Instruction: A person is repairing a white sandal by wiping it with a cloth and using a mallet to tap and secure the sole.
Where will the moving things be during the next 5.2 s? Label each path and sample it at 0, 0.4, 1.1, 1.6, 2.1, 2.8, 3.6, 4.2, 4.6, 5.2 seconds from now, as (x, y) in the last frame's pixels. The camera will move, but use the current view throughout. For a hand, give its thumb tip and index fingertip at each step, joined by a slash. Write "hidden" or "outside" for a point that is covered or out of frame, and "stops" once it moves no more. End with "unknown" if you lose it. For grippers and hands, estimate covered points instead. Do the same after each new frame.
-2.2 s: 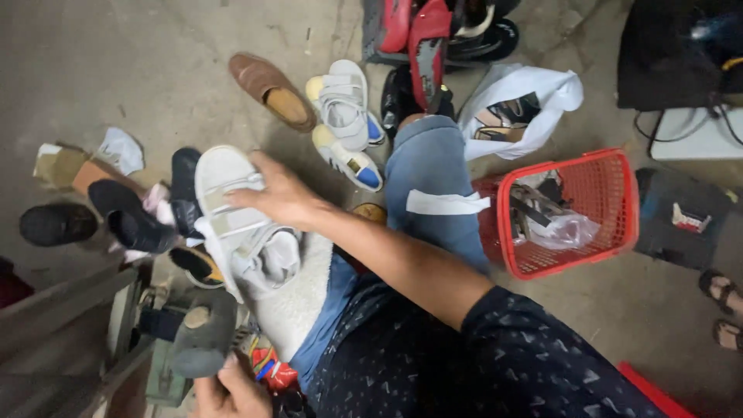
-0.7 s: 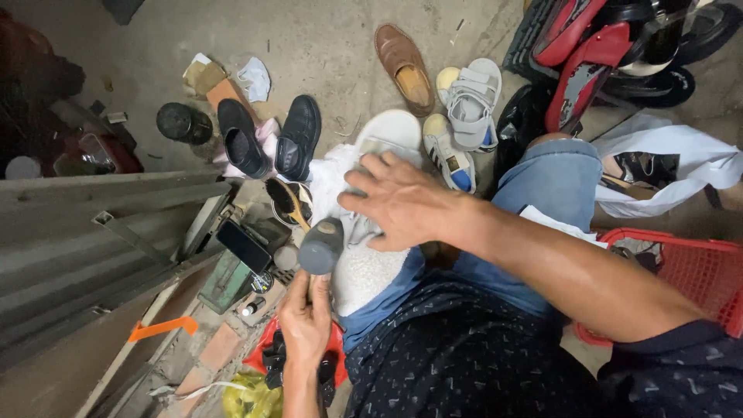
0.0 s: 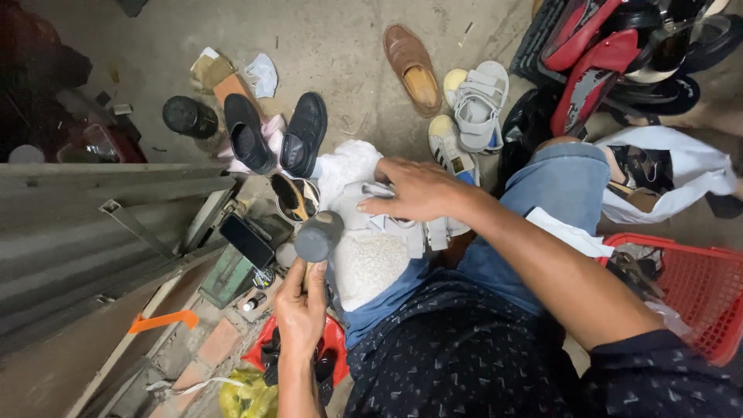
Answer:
white strapped sandal: (401, 221) (404, 232) (401, 235) (397, 236) (396, 239) (395, 239) (396, 241) stops
black rubber mallet: (318, 238) (305, 235) (331, 218) (315, 218) (328, 217) (331, 217) (314, 215) (327, 210) (306, 233) (303, 230)
left hand: (322, 265)/(318, 244) (318, 261)/(322, 252) (335, 242)/(337, 227) (322, 243)/(322, 231) (330, 240)/(326, 220) (333, 240)/(334, 229) (326, 241)/(333, 240) (324, 239)/(330, 246) (319, 256)/(324, 265) (315, 248)/(315, 235)

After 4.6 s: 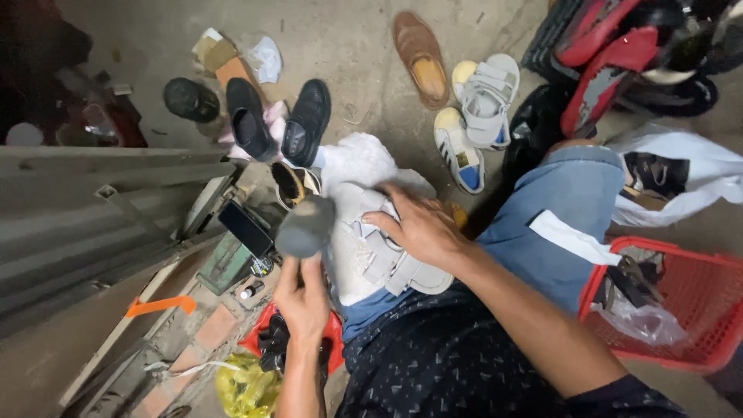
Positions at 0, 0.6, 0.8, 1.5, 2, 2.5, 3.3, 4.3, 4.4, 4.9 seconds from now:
black rubber mallet: (305, 228) (302, 225) (313, 213) (335, 199) (325, 206) (328, 235) (339, 204) (337, 220) (335, 220) (325, 227)
left hand: (317, 252)/(323, 261) (314, 243)/(314, 230) (322, 243)/(330, 246) (335, 229)/(336, 213) (321, 239)/(328, 254) (325, 271)/(325, 287) (333, 238)/(337, 241) (334, 247)/(336, 229) (335, 247)/(336, 228) (329, 257)/(331, 247)
right hand: (366, 217)/(381, 188) (368, 216)/(384, 186) (368, 216)/(383, 186) (368, 215)/(379, 186) (367, 215)/(379, 184) (371, 218)/(380, 188) (369, 216)/(380, 185) (369, 216)/(381, 187) (369, 214)/(384, 186) (372, 221)/(397, 192)

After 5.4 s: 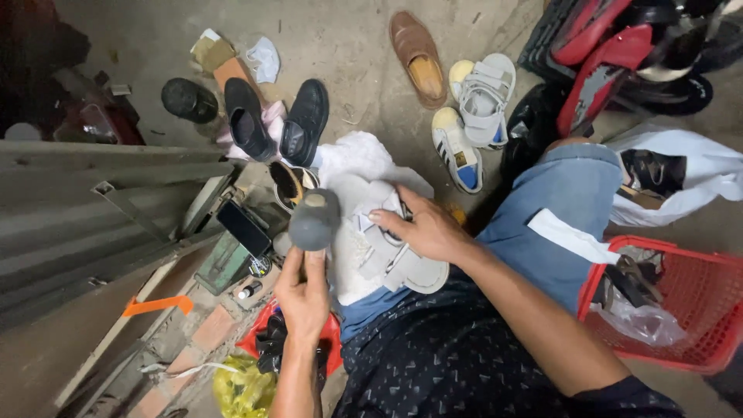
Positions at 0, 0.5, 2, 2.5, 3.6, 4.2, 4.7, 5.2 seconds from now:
white strapped sandal: (390, 235) (379, 207) (381, 206) (380, 207) (380, 215) (377, 212) (372, 175) (373, 166)
black rubber mallet: (313, 221) (319, 219) (338, 225) (336, 226) (332, 241) (332, 246) (308, 239) (337, 261)
left hand: (318, 245)/(323, 237) (321, 251)/(324, 259) (339, 252)/(345, 242) (339, 253)/(345, 244) (334, 269)/(340, 266) (339, 270)/(337, 293) (312, 271)/(313, 278) (333, 296)/(327, 317)
right hand: (364, 209)/(393, 182) (372, 190)/(399, 166) (363, 256)/(400, 183) (373, 242)/(394, 189) (390, 224)/(404, 212) (386, 231)/(403, 183) (375, 196)/(394, 176) (383, 195)/(404, 180)

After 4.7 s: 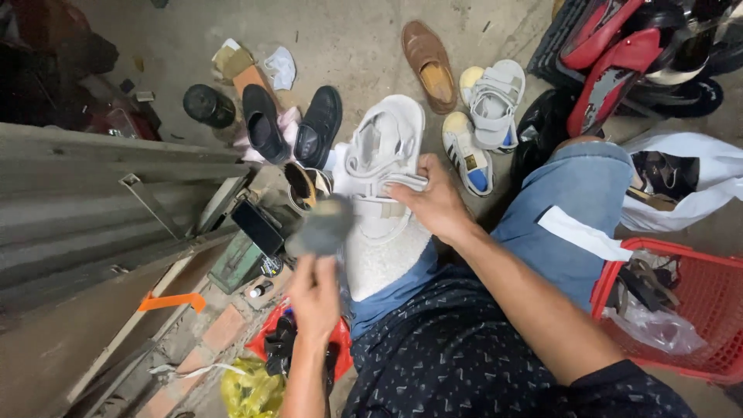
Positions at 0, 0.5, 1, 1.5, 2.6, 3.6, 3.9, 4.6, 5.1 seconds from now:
white strapped sandal: (385, 168) (386, 160) (395, 164) (383, 187) (390, 210) (391, 215) (395, 218) (373, 166) (376, 170)
black rubber mallet: (322, 228) (349, 250) (349, 260) (299, 243) (318, 210) (303, 193) (324, 212) (294, 215) (355, 216)
left hand: (325, 260)/(326, 266) (345, 284)/(339, 305) (343, 286)/(344, 300) (309, 270)/(323, 282) (323, 233)/(333, 252) (318, 224)/(326, 240) (332, 246)/(337, 251) (319, 242)/(327, 264) (352, 243)/(356, 237)
right hand: (388, 189)/(406, 170) (395, 188)/(416, 175) (398, 187)/(419, 177) (372, 219)/(409, 160) (399, 251)/(381, 204) (416, 227)/(430, 191) (417, 231)/(429, 192) (392, 187)/(416, 156) (403, 204)/(421, 171)

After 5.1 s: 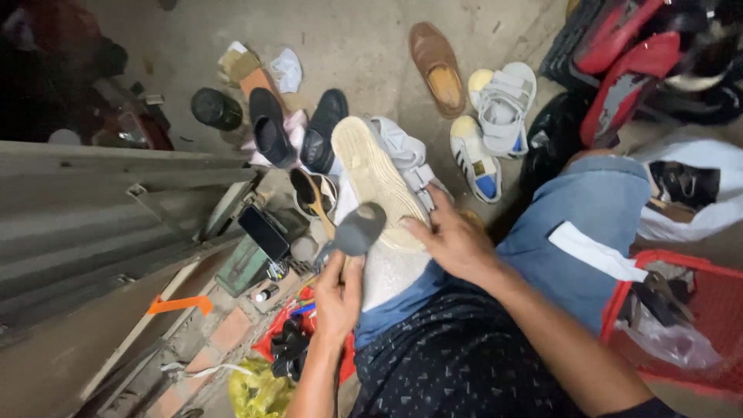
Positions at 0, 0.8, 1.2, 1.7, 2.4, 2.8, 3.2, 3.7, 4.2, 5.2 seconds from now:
white strapped sandal: (381, 183) (387, 184) (395, 181) (395, 193) (371, 203) (350, 203) (361, 187) (378, 189) (377, 194) (383, 190)
black rubber mallet: (360, 230) (353, 236) (358, 239) (366, 248) (343, 245) (327, 244) (309, 234) (334, 227) (307, 244) (360, 238)
left hand: (357, 257)/(361, 251) (349, 266)/(347, 251) (355, 271)/(354, 263) (359, 276)/(348, 247) (333, 281)/(331, 279) (325, 271)/(315, 257) (312, 263)/(301, 251) (331, 258)/(324, 249) (321, 207)/(310, 201) (348, 277)/(340, 263)
right hand: (408, 219)/(428, 184) (358, 148)/(388, 121) (388, 141)/(414, 126) (390, 144)/(408, 153) (365, 141)/(372, 140) (334, 141)/(341, 146) (369, 132)/(375, 129) (390, 136)/(387, 139) (395, 142)/(405, 155) (408, 146)/(407, 148)

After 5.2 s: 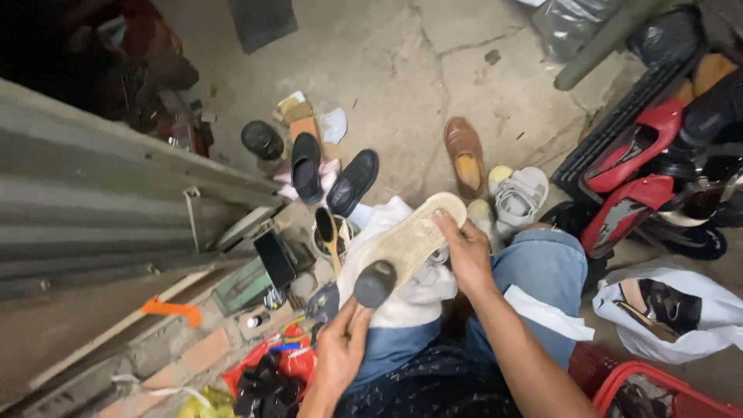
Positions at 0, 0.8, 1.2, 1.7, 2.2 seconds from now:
white strapped sandal: (409, 246) (432, 247) (422, 260) (429, 263) (414, 284)
black rubber mallet: (375, 284) (316, 345) (321, 325) (333, 315) (325, 329)
left hand: (356, 319)/(350, 304) (319, 375)/(322, 371) (324, 345)/(322, 343) (345, 358)/(335, 345) (338, 315)/(336, 308)
right hand: (440, 214)/(437, 215) (463, 218)/(457, 213) (445, 230)/(444, 234) (458, 228)/(457, 235) (439, 257)/(440, 252)

